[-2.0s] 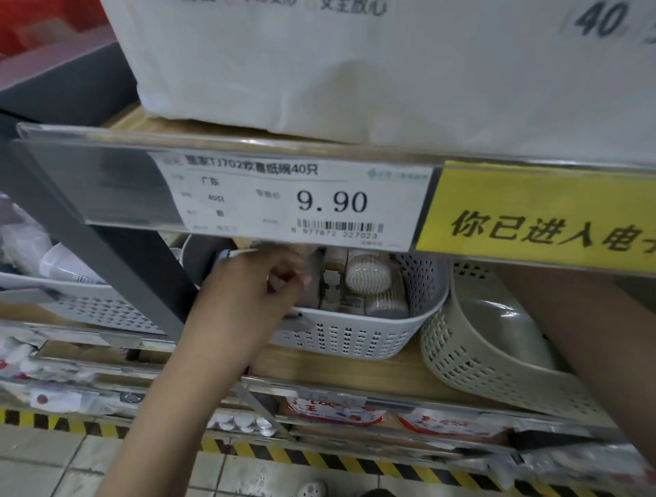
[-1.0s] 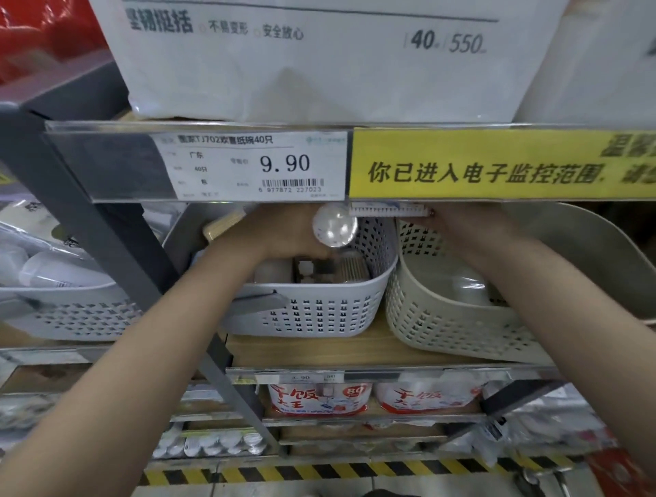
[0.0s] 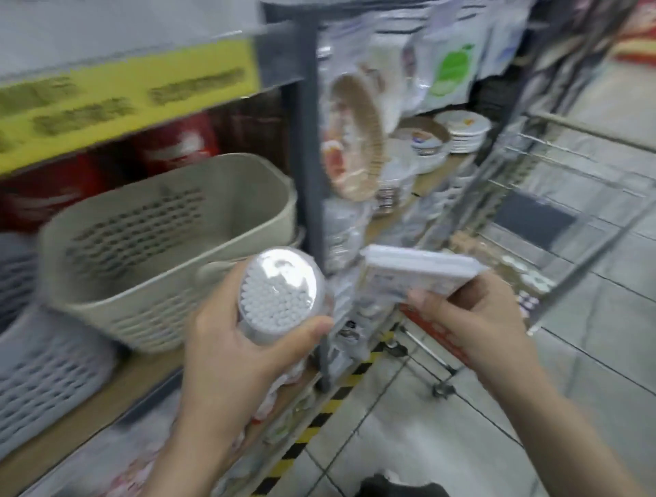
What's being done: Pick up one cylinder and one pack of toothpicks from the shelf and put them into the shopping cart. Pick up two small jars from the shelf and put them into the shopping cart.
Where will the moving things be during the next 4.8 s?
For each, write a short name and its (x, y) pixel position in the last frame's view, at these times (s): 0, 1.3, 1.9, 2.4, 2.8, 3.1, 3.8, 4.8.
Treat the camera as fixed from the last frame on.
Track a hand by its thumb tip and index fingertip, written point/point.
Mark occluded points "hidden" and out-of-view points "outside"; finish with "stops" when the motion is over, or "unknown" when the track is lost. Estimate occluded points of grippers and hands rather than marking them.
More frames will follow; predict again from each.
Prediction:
clear cylinder of white-tipped swabs: (282, 295) (467, 233) (437, 261) (464, 278) (494, 309) (500, 319) stops
flat plastic pack of swabs: (418, 275) (489, 285) (451, 317) (446, 325) (448, 335) (444, 328) (455, 314) hidden
left hand: (333, 331)/(299, 269) (479, 239)/(465, 231) (444, 267)/(432, 259) (472, 287)/(462, 276) (496, 318)/(495, 304) (501, 327)/(497, 318) (455, 290)/(453, 291) (425, 337)/(408, 327)
right hand: (408, 298)/(410, 272) (498, 291)/(503, 286) (462, 321)/(463, 318) (458, 331)/(459, 324) (447, 342)/(451, 331) (446, 340)/(449, 332) (472, 318)/(473, 314) (477, 303)/(462, 298)

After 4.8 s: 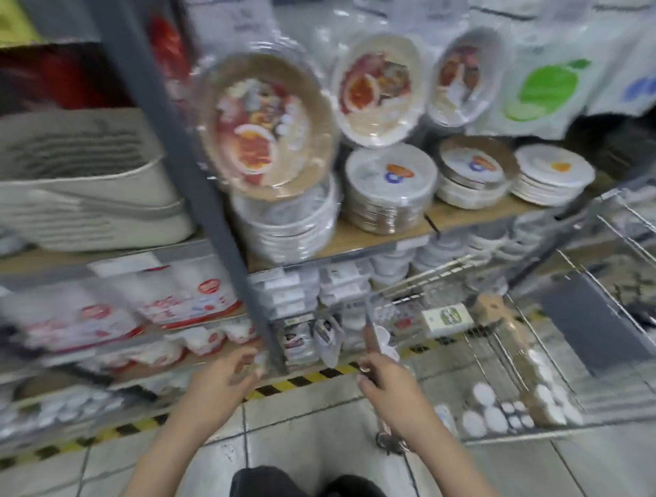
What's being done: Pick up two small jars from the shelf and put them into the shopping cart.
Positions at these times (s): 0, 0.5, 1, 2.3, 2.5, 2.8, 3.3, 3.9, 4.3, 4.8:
small round toothpick jar: hidden outside outside hidden hidden outside outside outside (191, 371) (349, 329)
small round toothpick jar: hidden outside outside outside outside outside outside (37, 298) (244, 450) (400, 422)
left hand: (262, 365)/(263, 348) outside outside outside outside outside outside outside (191, 416)/(221, 366) (349, 359)/(360, 328)
right hand: (356, 372)/(354, 358) (96, 411)/(96, 392) outside outside outside outside outside (20, 318)/(61, 291) (224, 450)/(266, 432) (368, 425)/(400, 413)

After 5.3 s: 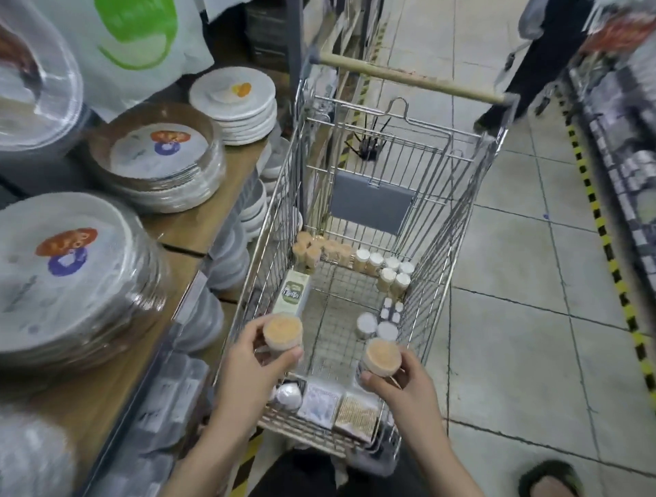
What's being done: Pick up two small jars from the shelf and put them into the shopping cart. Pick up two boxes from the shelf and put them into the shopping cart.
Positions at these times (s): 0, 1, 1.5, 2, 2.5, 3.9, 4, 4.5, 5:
small round toothpick jar: (282, 336) (329, 254) (328, 255) (327, 250) (328, 246) hidden hidden hidden hidden
small round toothpick jar: (380, 362) (343, 259) (342, 259) (341, 258) (342, 249) hidden hidden hidden hidden
left hand: (305, 350)/(289, 320) (330, 262)/(328, 256) (334, 266)/(326, 256) (331, 263)/(324, 257) (322, 292)/(321, 288) unknown
right hand: (358, 377)/(371, 351) (338, 272)/(341, 265) (336, 271)/(342, 264) (335, 271)/(342, 264) (362, 300)/(361, 294) outside unknown

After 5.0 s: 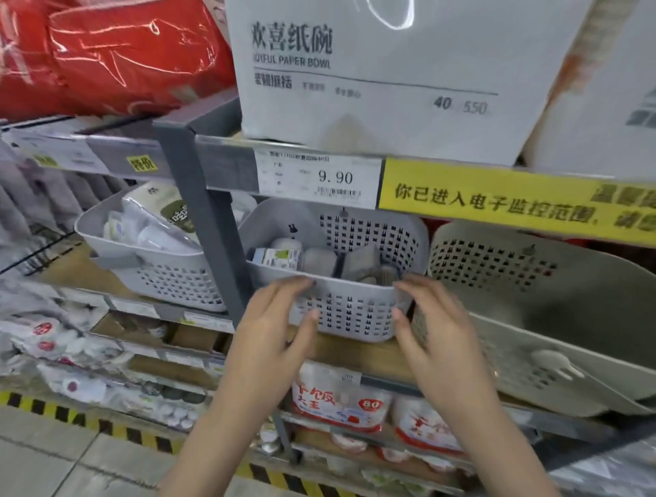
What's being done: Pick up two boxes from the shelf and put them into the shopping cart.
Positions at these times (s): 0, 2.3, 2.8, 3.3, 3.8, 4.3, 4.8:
twin toothpick box with white caps: hidden (355, 279) (355, 279) (362, 276) (361, 234) (457, 346) outside
toothpick box with blue oval lid: (275, 257) hidden hidden (383, 241) (397, 237) (606, 435) hidden
left hand: (316, 304)/(313, 277) (315, 275)/(290, 299) unknown

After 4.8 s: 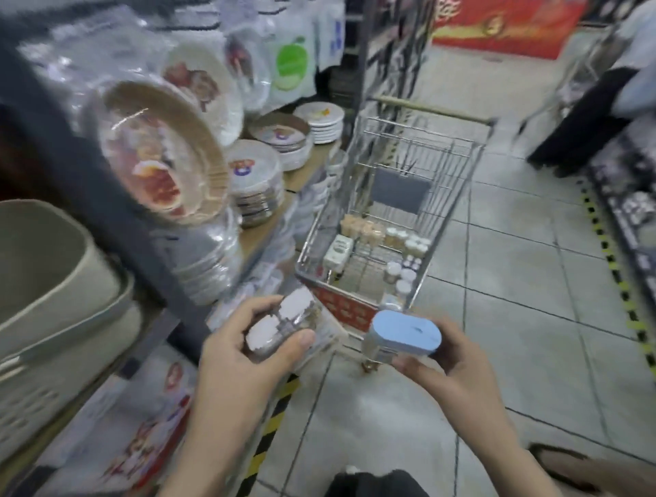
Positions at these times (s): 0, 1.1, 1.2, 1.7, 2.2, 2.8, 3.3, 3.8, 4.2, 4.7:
twin toothpick box with white caps: (290, 326) (353, 204) (351, 212) (368, 226) (393, 243) (401, 254) (399, 257) (399, 257) (399, 253) (403, 225)
toothpick box with blue oval lid: (402, 337) (398, 216) (397, 219) (400, 228) (400, 244) (405, 241) (408, 230) (407, 249) (408, 243) (414, 220)
left hand: (326, 338)/(303, 308) (355, 216)/(352, 207) (353, 222)/(348, 216) (369, 237)/(363, 234) (397, 248)/(391, 248) (399, 257)/(397, 254) (396, 262)/(396, 260) (397, 260)/(399, 255) (395, 256)/(396, 255) (370, 239)/(370, 240)
right hand: (390, 362)/(404, 330) (392, 249)/(397, 234) (391, 251)/(396, 237) (391, 253)/(400, 254) (390, 265)/(399, 264) (394, 262)/(404, 260) (410, 239)/(412, 233) (409, 257)/(413, 256) (410, 253)/(414, 251) (400, 247)/(397, 247)

